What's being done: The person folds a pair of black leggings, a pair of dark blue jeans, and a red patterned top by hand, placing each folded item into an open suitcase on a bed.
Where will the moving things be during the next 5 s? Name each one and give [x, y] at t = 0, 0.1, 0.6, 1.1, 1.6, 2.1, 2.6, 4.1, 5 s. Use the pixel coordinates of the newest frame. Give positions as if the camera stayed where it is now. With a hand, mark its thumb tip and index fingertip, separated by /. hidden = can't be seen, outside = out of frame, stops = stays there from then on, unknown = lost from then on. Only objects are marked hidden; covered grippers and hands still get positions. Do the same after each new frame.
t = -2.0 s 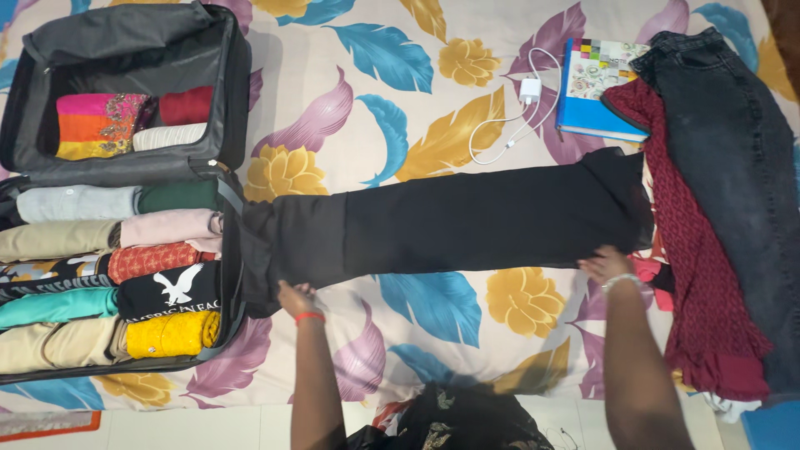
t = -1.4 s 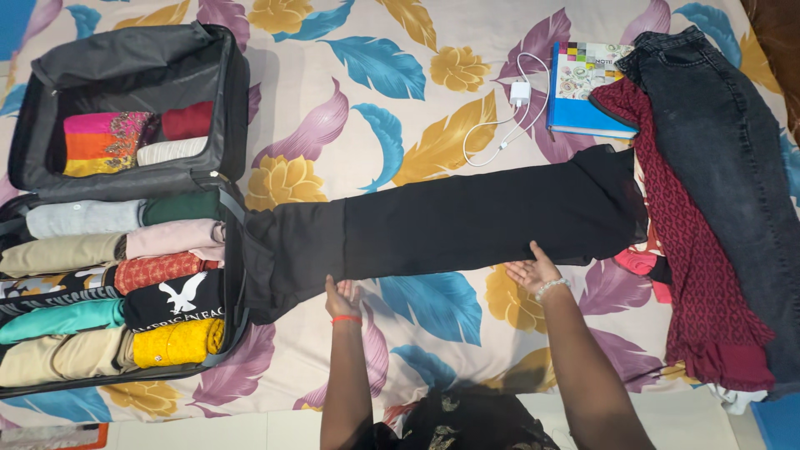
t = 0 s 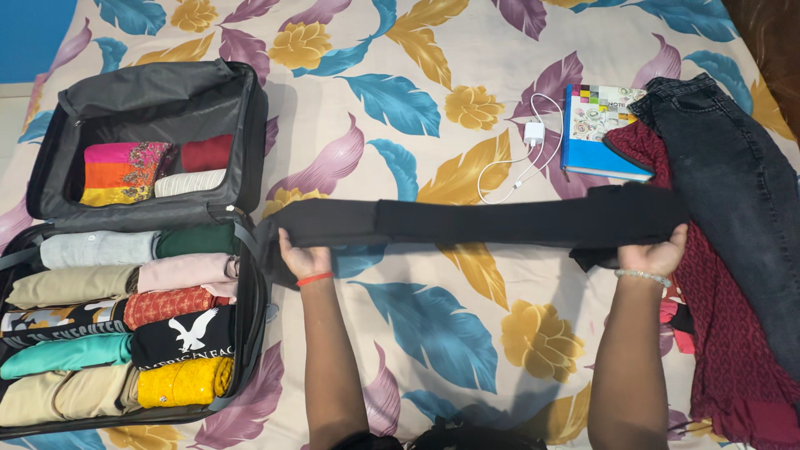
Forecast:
black leggings: [472, 224] [472, 226] [473, 180] [463, 215] [464, 222] [460, 204] [460, 205] [409, 209] [417, 203]
left hand: [280, 228]/[291, 209] [283, 228]/[294, 210] [266, 191]/[276, 172] [286, 254]/[294, 245] [283, 271]/[279, 275] [285, 221]/[285, 216] [306, 231]/[309, 246] [220, 233]/[207, 233] [238, 232]/[216, 229]
right hand: [683, 219]/[672, 199] [677, 219]/[666, 202] [681, 180]/[665, 156] [649, 223]/[637, 196] [650, 231]/[636, 224] [645, 194]/[622, 195] [589, 214]/[591, 210] [590, 204]/[573, 211] [645, 174]/[637, 173]

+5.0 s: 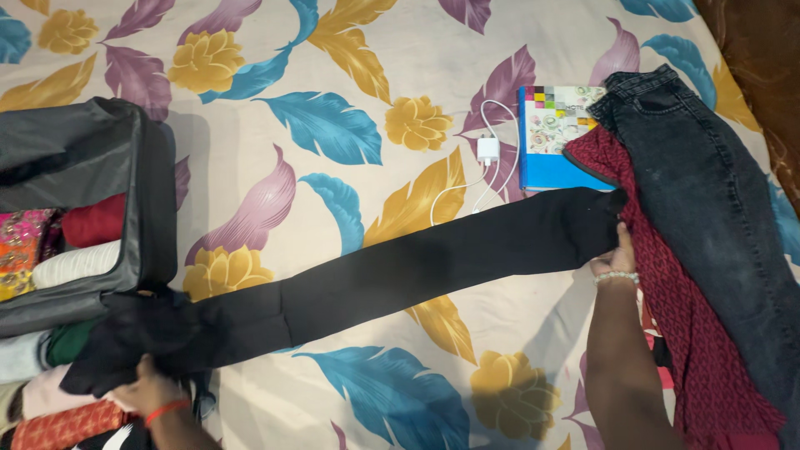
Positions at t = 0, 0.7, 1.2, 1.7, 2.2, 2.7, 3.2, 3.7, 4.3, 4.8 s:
black leggings: [365, 283] [428, 272] [415, 268] [408, 268] [403, 267] [394, 266] [411, 266] [407, 267] [375, 278] [370, 279]
left hand: [144, 349]/[114, 350] [262, 343]/[271, 303] [337, 336]/[322, 309] [357, 326]/[346, 299] [379, 316]/[372, 288] [416, 302]/[410, 273] [437, 299]/[430, 267] [444, 300]/[435, 267] [459, 295]/[453, 257] [479, 302]/[472, 266]
right hand: [624, 218]/[614, 212] [619, 235]/[623, 233] [583, 249]/[577, 262] [567, 251]/[559, 248] [563, 241]/[554, 238] [574, 220]/[568, 220] [572, 223]/[562, 221] [559, 219]/[564, 220] [513, 246]/[525, 224] [510, 236]/[516, 212]

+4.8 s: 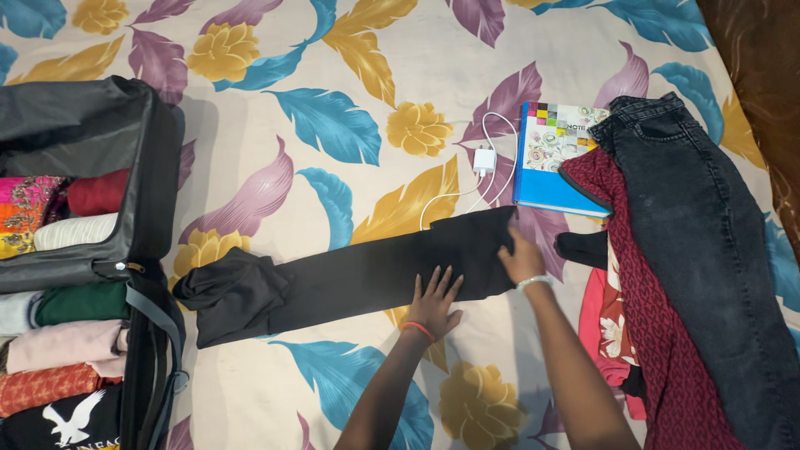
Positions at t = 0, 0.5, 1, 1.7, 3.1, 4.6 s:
black leggings: [356, 279] [347, 282] [336, 288] [334, 292] [349, 300] [325, 292]
left hand: [462, 313]/[459, 276] [459, 319]/[456, 280] [461, 329]/[457, 291] [374, 335]/[368, 302] [282, 325]/[277, 295] [248, 322]/[239, 317]
right hand: [501, 250]/[510, 227] [471, 264]/[483, 238] [460, 271]/[471, 243] [442, 282]/[462, 263] [443, 299]/[453, 276] [467, 285]/[471, 261]

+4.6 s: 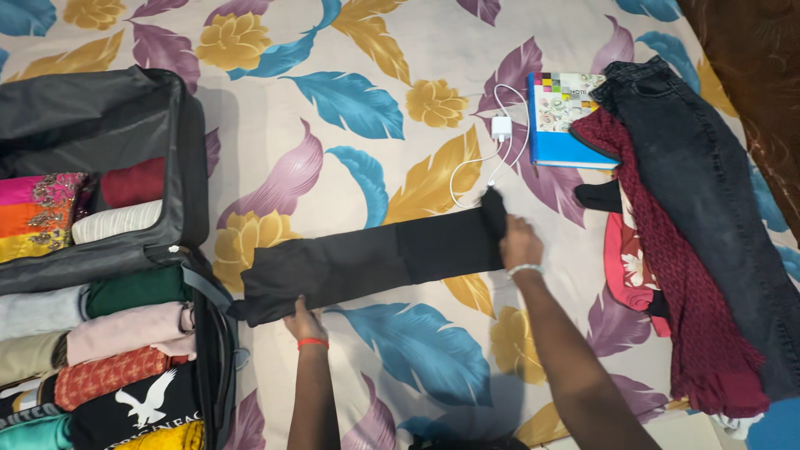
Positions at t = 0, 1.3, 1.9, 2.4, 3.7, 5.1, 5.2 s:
black leggings: [375, 259] [359, 266] [367, 264] [358, 271] [336, 276] [321, 277] [322, 278]
left hand: [302, 295]/[290, 293] [408, 294]/[397, 262] [410, 311]/[402, 274] [425, 318]/[420, 281] [377, 322]/[372, 289] [341, 305]/[330, 282] [339, 308]/[331, 284]
right hand: [507, 238]/[509, 216] [468, 254]/[471, 232] [456, 260]/[478, 240] [441, 261]/[454, 241] [379, 285]/[397, 263] [365, 279]/[368, 263] [361, 278]/[377, 261]

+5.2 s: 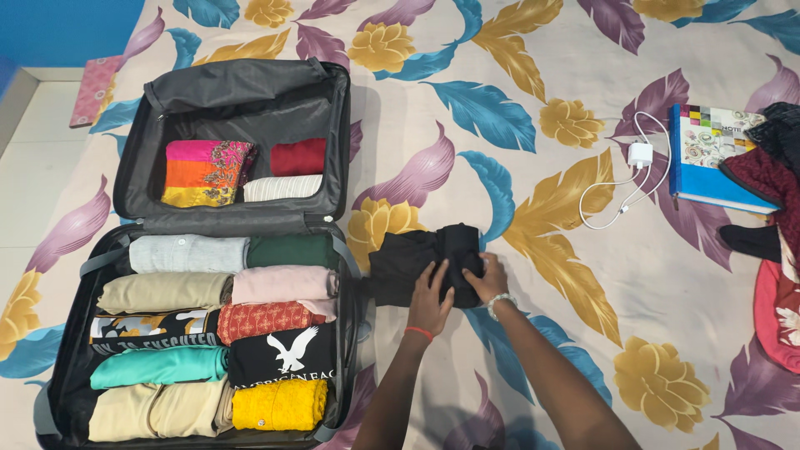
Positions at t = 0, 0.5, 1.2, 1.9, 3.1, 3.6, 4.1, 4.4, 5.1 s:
black leggings: [430, 262] [417, 260] [407, 267] [458, 309] [383, 411] [291, 341] [248, 272] [243, 256] [277, 156]
left hand: [452, 291]/[445, 267] [426, 268]/[425, 272] [400, 274]/[394, 278] [442, 308]/[414, 285] [358, 398]/[363, 349] [283, 325]/[285, 293] [240, 268]/[249, 250] [242, 262]/[251, 243] [279, 167]/[271, 147]
right hand: [464, 271]/[479, 257] [435, 272]/[450, 263] [435, 280]/[448, 267] [458, 315]/[468, 269] [486, 350]/[443, 333] [359, 314]/[345, 304] [290, 275]/[315, 261] [287, 263]/[306, 254] [314, 163]/[328, 158]

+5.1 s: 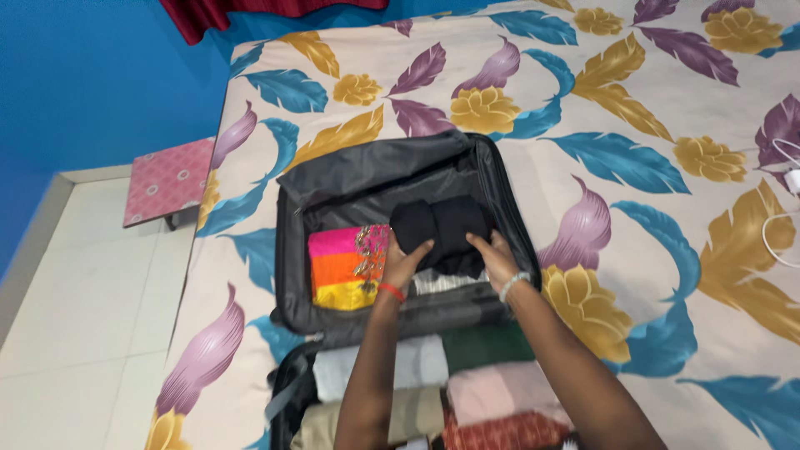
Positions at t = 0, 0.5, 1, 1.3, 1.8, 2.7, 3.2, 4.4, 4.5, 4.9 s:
black leggings: [440, 233] [431, 189] [440, 193] [437, 201] stops
left hand: [431, 243]/[409, 223] [416, 204]/[396, 193] [430, 220]/[423, 205] [417, 225]/[405, 214] [395, 290]/[396, 271] outside/[521, 414] outside [593, 428]/[554, 439] [601, 429]/[563, 443] [691, 406]/[649, 402]
right hand: [468, 234]/[467, 226] [452, 196]/[472, 189] [452, 207]/[457, 187] [419, 259]/[423, 239] [404, 365]/[407, 338] outside outside [786, 428]/[759, 394] [790, 418]/[763, 385] outside

